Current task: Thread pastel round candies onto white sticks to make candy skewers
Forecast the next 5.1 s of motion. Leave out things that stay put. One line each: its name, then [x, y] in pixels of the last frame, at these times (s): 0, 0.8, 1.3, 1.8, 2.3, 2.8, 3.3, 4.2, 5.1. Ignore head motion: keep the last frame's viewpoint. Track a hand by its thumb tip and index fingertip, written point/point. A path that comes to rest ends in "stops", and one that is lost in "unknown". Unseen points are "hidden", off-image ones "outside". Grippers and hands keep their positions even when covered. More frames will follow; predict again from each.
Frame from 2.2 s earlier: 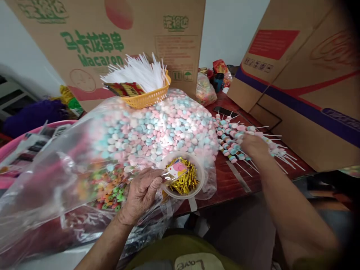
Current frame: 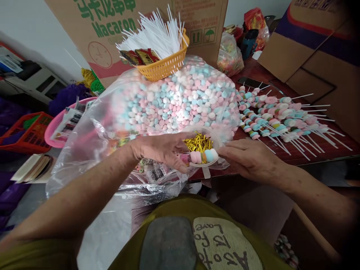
pastel candy skewer: [198, 157] [193, 160] [187, 164] [183, 163] [183, 165] [182, 163] [178, 171] [177, 166] [161, 182]
clear printed candy wrapper: [182, 159] [177, 162] [177, 163] [172, 165] [170, 163] [170, 171] [174, 171] [177, 166] [161, 182]
left hand: [191, 178]/[204, 155] [183, 180]/[181, 170] [189, 182]/[183, 171] [179, 177]/[190, 162] [174, 176]/[174, 163] [176, 197]/[179, 181] [181, 195]/[185, 173] [187, 172]/[184, 174] [181, 171]/[173, 183]
right hand: [227, 156]/[218, 158] [222, 160]/[218, 162] [210, 161]/[207, 162] [205, 160]/[202, 163] [206, 166]/[208, 172] [206, 154]/[199, 156] [201, 170]/[195, 169] [194, 148]/[182, 133] [180, 165]/[170, 163]

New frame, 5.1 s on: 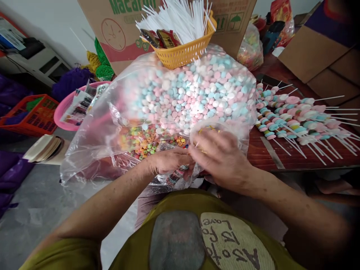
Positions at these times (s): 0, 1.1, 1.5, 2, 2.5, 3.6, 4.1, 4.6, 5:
pastel candy skewer: [180, 173] [185, 157] [190, 156] [193, 159] [193, 165] [166, 135] hidden hidden hidden
clear printed candy wrapper: [180, 173] [185, 157] [190, 156] [193, 159] [193, 168] [165, 131] hidden hidden hidden
gold twist tie: hidden [216, 116] [198, 140] [192, 137] [197, 149] hidden hidden hidden hidden
clear printed candy wrapper: hidden hidden hidden hidden hidden hidden hidden [180, 152] [178, 138]
left hand: [203, 163]/[192, 174] [193, 141]/[189, 140] [200, 143]/[194, 139] [202, 142]/[201, 144] [203, 154]/[200, 157] [172, 147]/[178, 153] [192, 154]/[188, 156] [177, 148]/[177, 153] [177, 139]/[176, 140]
right hand: [204, 156]/[192, 154] [217, 120]/[212, 124] [197, 146]/[194, 131] [201, 143]/[192, 125] [201, 155]/[197, 161] [163, 145]/[174, 161] unknown

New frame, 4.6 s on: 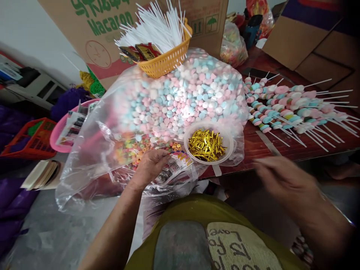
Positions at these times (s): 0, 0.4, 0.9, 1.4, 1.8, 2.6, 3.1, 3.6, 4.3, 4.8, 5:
pastel candy skewer: hidden hidden hidden hidden hidden hidden [208, 111] [224, 101] [236, 139] [240, 144] [242, 148]
clear printed candy wrapper: [174, 159] [171, 146] [176, 147] [217, 141] [219, 144] [207, 138] [205, 142] [190, 143] [192, 146] [194, 148] [196, 162]
left hand: [171, 156]/[172, 161] [170, 147]/[169, 147] [175, 152]/[174, 148] [211, 145]/[208, 144] [216, 144]/[208, 153] [198, 148]/[207, 144] [199, 154]/[204, 153] [180, 155]/[185, 157] [178, 154]/[185, 151] [180, 153]/[186, 156] [185, 159]/[191, 163]
right hand: [233, 165]/[230, 163] [174, 144]/[177, 149] [174, 143]/[182, 150] [226, 130]/[230, 146] [224, 137]/[225, 143] [279, 110]/[280, 117] [214, 139]/[215, 142] [223, 134]/[226, 145] [288, 138]/[277, 134] [291, 143]/[280, 138] [296, 143]/[281, 135]

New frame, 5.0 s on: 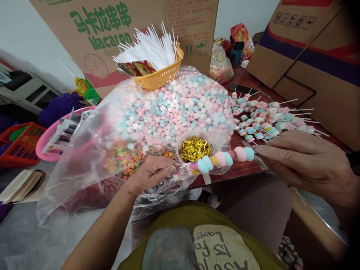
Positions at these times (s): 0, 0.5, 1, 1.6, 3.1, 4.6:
pastel candy skewer: [224, 159] [237, 147] [224, 163] [219, 165] [191, 184] [173, 182]
clear printed candy wrapper: [184, 172] [188, 165] [192, 164] [191, 165] [182, 193] [173, 182]
left hand: [174, 169]/[180, 172] [173, 167]/[178, 175] [178, 166]/[180, 168] [182, 166]/[180, 163] [209, 199]/[208, 181] [197, 198]/[189, 188]
right hand: [267, 155]/[252, 149] [275, 158]/[270, 148] [261, 167]/[251, 164] [253, 168]/[245, 170] [213, 173]/[216, 178] [205, 170]/[207, 175]

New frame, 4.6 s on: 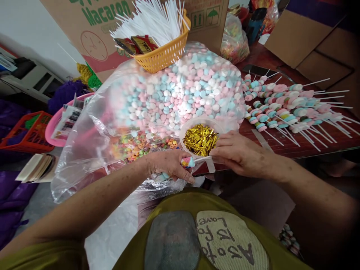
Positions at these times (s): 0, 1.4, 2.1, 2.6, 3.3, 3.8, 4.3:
pastel candy skewer: [175, 169] [175, 180] [165, 186] [202, 184] [177, 160] [174, 150] [176, 160]
clear printed candy wrapper: [175, 169] [175, 180] [165, 186] [202, 184] [177, 160] [174, 150] [176, 160]
gold twist tie: hidden hidden hidden hidden hidden [208, 130] [183, 140]
right hand: [210, 158]/[211, 163] [180, 162]/[185, 162] [181, 166]/[171, 164] [192, 165]/[196, 177] [197, 132]/[196, 136] [202, 135]/[204, 140] [185, 148]/[193, 153]

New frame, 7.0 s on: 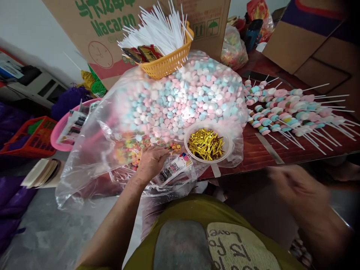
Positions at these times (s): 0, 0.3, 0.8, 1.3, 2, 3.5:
clear printed candy wrapper: [172, 168] [179, 162] [209, 155] [199, 147] [201, 150] [200, 162]
pastel candy skewer: hidden hidden hidden hidden [246, 141] [242, 156]
left hand: [172, 155]/[172, 158] [183, 163]/[183, 160] [216, 155]/[217, 160] [195, 152]/[204, 149] [193, 157]/[202, 150] [196, 163]/[199, 167]
right hand: [245, 166]/[245, 168] [187, 158]/[184, 162] [221, 149]/[221, 155] [276, 124]/[276, 125] [302, 149]/[287, 142] [295, 155]/[282, 150]

